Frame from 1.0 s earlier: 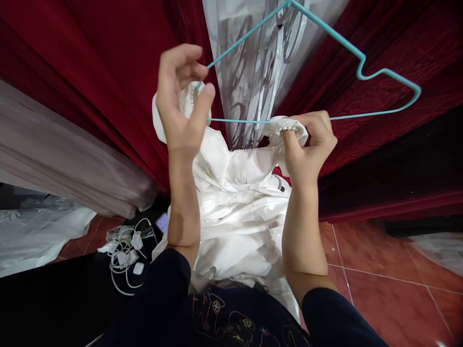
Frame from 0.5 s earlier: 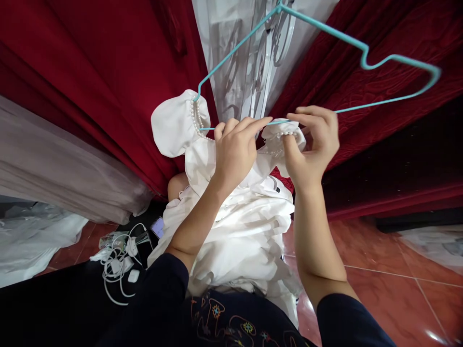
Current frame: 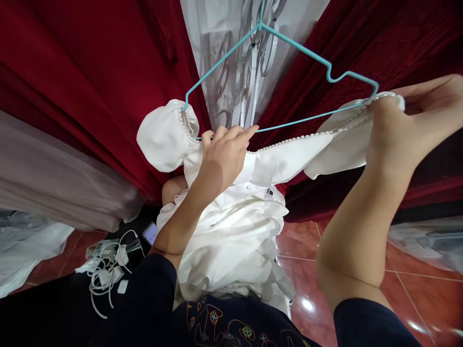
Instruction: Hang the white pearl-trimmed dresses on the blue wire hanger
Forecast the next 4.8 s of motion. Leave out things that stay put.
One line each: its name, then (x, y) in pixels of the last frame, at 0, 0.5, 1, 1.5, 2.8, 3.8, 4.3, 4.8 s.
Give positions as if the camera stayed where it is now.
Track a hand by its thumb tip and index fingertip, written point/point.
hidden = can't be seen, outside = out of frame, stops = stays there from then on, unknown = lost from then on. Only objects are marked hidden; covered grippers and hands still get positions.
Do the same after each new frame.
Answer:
blue wire hanger: (260, 85) (254, 86) (255, 84) (253, 85) (256, 86) (254, 84) (250, 82) (256, 83)
left hand: (240, 143)/(256, 130) (226, 144)/(249, 134) (231, 143)/(250, 134) (228, 142)/(245, 134) (177, 144)/(183, 144) (199, 141)/(214, 140) (194, 138)/(206, 138) (200, 140)/(213, 140)
right hand: (368, 104)/(387, 102) (361, 71)/(361, 68) (353, 85)/(349, 78) (294, 116)/(287, 108) (250, 132)/(249, 134) (336, 94)/(340, 78) (343, 138)/(351, 131) (290, 134)/(278, 131)

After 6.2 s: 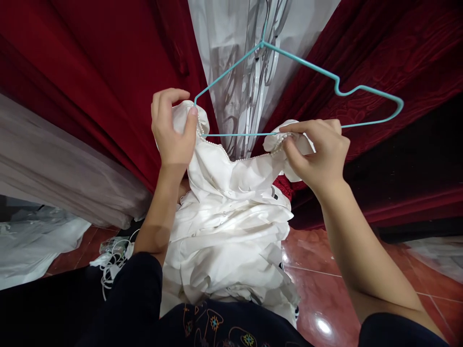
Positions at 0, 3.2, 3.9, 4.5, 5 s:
white pearl-trimmed dress: (233, 207) (239, 204) (229, 213) (236, 217) (235, 211)
blue wire hanger: (264, 93) (255, 93) (255, 97) (257, 96) (259, 96)
left hand: (200, 106)/(191, 101) (225, 141)/(239, 142) (157, 104)/(155, 92) (219, 150)/(229, 150) (220, 143)/(229, 144)
right hand: (287, 140)/(280, 137) (284, 123)/(278, 113) (253, 141)/(251, 142) (254, 140)/(252, 143) (291, 133)/(313, 106)

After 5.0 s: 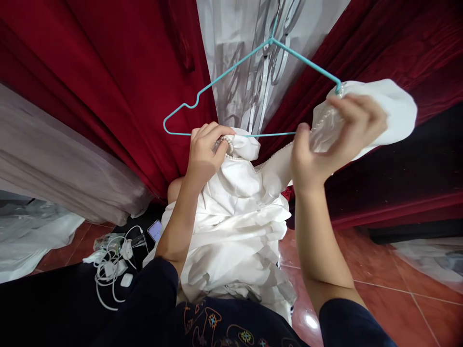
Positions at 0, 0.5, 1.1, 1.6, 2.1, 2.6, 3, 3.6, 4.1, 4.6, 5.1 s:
blue wire hanger: (268, 93) (265, 89) (265, 87) (266, 90) (270, 91) (270, 90) (271, 88) (259, 89) (261, 89) (258, 89) (265, 88)
left hand: (225, 140)/(233, 141) (221, 138)/(229, 138) (219, 136)/(227, 135) (222, 140)/(234, 136) (194, 123)/(193, 115) (168, 50)/(184, 35) (248, 134)/(263, 132) (233, 136)/(254, 137) (233, 137)/(253, 138) (232, 136)/(250, 138) (238, 130)/(249, 125)
right hand: (298, 131)/(323, 104) (317, 111)/(334, 89) (340, 141)/(337, 137) (290, 129)/(281, 129) (293, 135)/(284, 132) (292, 135)/(284, 131) (294, 135)/(286, 130) (382, 111)/(414, 95) (363, 100)/(368, 86) (318, 91)/(341, 84) (260, 147)/(258, 128)

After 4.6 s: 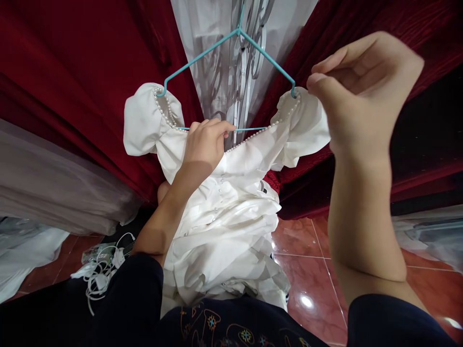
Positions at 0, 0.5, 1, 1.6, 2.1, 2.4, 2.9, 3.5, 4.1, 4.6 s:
blue wire hanger: (237, 85) (244, 84) (246, 85) (243, 85) (246, 83) (241, 82) (239, 84) (245, 82) (251, 83) (255, 84)
left hand: (216, 135)/(235, 135) (220, 128)/(232, 123) (146, 106)/(154, 100) (185, 145)/(199, 145) (194, 137)/(206, 132) (187, 135)/(201, 133) (181, 135)/(196, 132) (191, 136)/(205, 134) (189, 155)/(194, 151) (140, 85)/(134, 83)
right hand: (294, 86)/(315, 78) (245, 144)/(241, 125) (252, 134)/(243, 128) (248, 138)/(239, 127) (280, 120)/(284, 99) (300, 105)/(302, 83) (338, 108)/(328, 101) (281, 135)/(267, 123) (269, 132)/(254, 126) (271, 131)/(258, 128)

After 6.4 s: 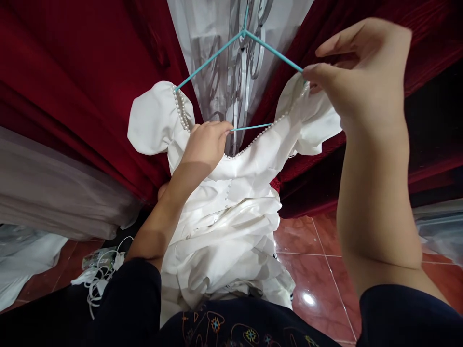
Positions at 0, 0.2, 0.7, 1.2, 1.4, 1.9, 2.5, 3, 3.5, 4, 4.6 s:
blue wire hanger: (242, 85) (244, 85) (248, 85) (244, 85) (243, 84) (247, 81) (242, 85) (251, 83) (253, 85) stops
left hand: (222, 134)/(232, 137) (222, 133)/(232, 134) (174, 110)/(180, 96) (149, 142)/(161, 139) (181, 161)/(200, 164) (193, 145)/(210, 137) (186, 139)/(206, 131) (193, 140)/(209, 130) (178, 151)/(173, 155) (152, 61)/(158, 64) (224, 133)/(242, 134)
right hand: (306, 80)/(314, 65) (293, 102)/(286, 98) (251, 140)/(238, 128) (250, 140)/(236, 128) (249, 138)/(236, 126) (291, 113)/(301, 82) (305, 145)/(297, 142) (273, 128)/(261, 126) (280, 129)/(265, 127) (277, 132)/(265, 130) (283, 138)/(275, 125)

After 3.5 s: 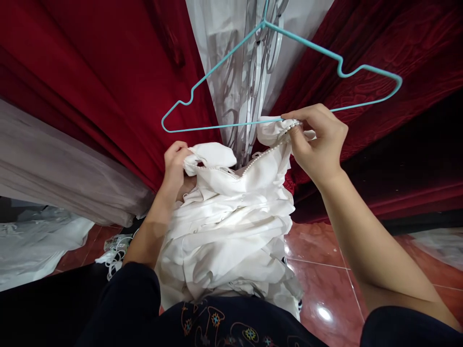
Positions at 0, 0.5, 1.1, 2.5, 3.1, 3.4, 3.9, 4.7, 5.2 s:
blue wire hanger: (266, 77) (267, 77) (269, 75) (252, 79) (262, 76) (259, 77) stops
left hand: (189, 147)/(184, 150) (166, 58)/(171, 61) (235, 129)/(253, 130) (224, 131)/(243, 132) (193, 109)/(197, 84) (138, 105)/(152, 95) (195, 142)/(211, 140) (193, 135)/(209, 130) (192, 135)/(209, 130)
right hand: (295, 124)/(278, 122) (291, 128)/(278, 126) (299, 134)/(290, 120) (297, 72)/(297, 60) (259, 136)/(249, 124) (257, 138)/(248, 123) (257, 136)/(247, 123) (378, 85)/(366, 60) (358, 131)/(358, 126)

